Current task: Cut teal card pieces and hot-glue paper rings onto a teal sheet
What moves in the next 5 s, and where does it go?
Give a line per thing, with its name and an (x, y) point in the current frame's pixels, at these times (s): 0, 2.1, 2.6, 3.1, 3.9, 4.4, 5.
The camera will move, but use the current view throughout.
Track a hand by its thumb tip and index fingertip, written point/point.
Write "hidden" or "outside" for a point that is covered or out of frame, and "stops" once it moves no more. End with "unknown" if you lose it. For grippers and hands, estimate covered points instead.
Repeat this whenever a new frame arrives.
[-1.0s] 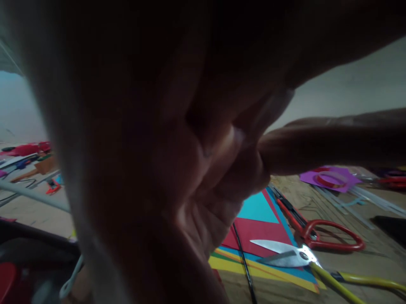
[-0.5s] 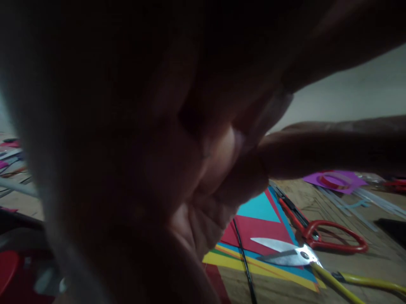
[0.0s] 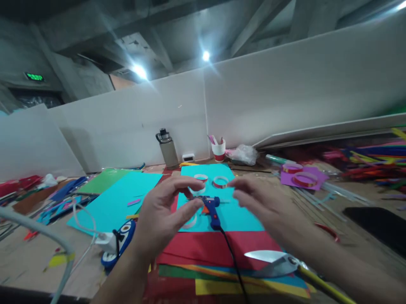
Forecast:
blue hot glue gun: (211, 209) hidden (207, 207) (211, 199) (239, 175) (233, 184) (233, 185)
right hand: (228, 191)/(225, 186) (214, 203)/(209, 203) (206, 215)/(215, 207) (219, 206)/(218, 203) (235, 193)/(235, 183) (233, 202)/(233, 192) (233, 203)/(233, 194)

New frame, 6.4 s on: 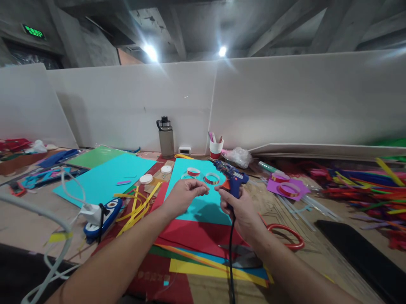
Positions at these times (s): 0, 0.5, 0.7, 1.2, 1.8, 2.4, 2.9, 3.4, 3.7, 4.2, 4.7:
white paper ring: (188, 177) (188, 177) (188, 177) (188, 177) (188, 177) (188, 177) (188, 177) (190, 180) (193, 183) (206, 206) (206, 206)
left hand: (209, 187)/(209, 191) (189, 172)/(185, 177) (195, 178)/(190, 179) (185, 167)/(180, 176) (183, 170)/(184, 172) (188, 193)/(181, 193) (191, 188)/(190, 190) (187, 184)/(189, 183) (190, 186)/(190, 189) (202, 193)/(202, 192) (202, 187)/(201, 196)
right hand: (218, 188)/(220, 187) (219, 187)/(223, 188) (219, 187)/(222, 188) (216, 189)/(223, 190) (217, 191)/(224, 189) (217, 190)/(224, 189) (219, 188)/(225, 189) (220, 187)/(227, 187) (224, 185)/(230, 185) stops

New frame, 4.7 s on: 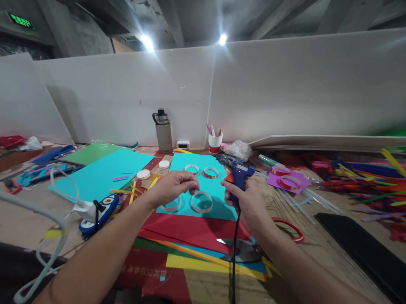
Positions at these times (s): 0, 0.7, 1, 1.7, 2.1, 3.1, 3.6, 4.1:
blue hot glue gun: (238, 170) (247, 167) (245, 168) (241, 169) (240, 171) stops
left hand: (199, 183)/(198, 191) (203, 194)/(198, 192) (200, 191)/(194, 188) (205, 238)/(204, 233) (202, 215)/(203, 183) (203, 213)/(202, 188) (200, 216)/(203, 193) (189, 192)/(190, 183)
right hand: (222, 180)/(230, 180) (230, 175)/(237, 176) (228, 176)/(236, 176) (226, 178)/(232, 178) stops

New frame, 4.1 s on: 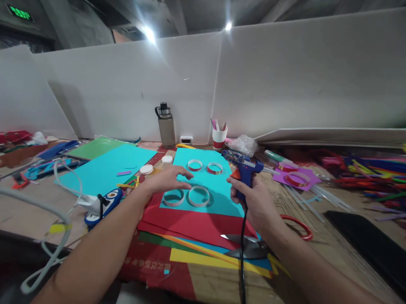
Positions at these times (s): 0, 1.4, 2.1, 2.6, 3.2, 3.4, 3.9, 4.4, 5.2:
blue hot glue gun: (244, 166) (241, 168) (240, 168) (242, 168) (244, 168) (244, 168) (270, 157) (244, 173) (217, 190)
left hand: (192, 187)/(194, 178) (189, 205)/(198, 177) (191, 216)/(197, 181) (197, 194)/(199, 180) (201, 204)/(207, 187) (201, 205)/(206, 187) (201, 205)/(207, 171) (201, 206)/(205, 169) (200, 206)/(204, 168)
right hand: (229, 176)/(235, 177) (227, 179)/(232, 176) (227, 179)/(232, 178) (228, 179)/(235, 177) (230, 179)/(236, 178) (231, 178)/(237, 177) (253, 169)/(259, 170) unknown

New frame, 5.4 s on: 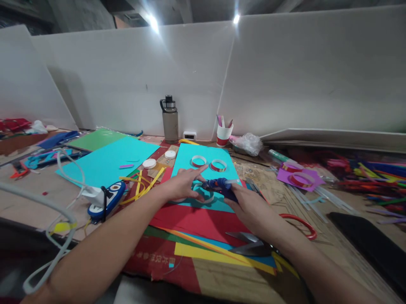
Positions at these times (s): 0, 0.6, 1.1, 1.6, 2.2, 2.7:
left hand: (205, 202)/(209, 164) (204, 202)/(208, 164) (204, 202)/(208, 164) (204, 202)/(209, 165) (203, 201)/(211, 173) (202, 201)/(211, 172)

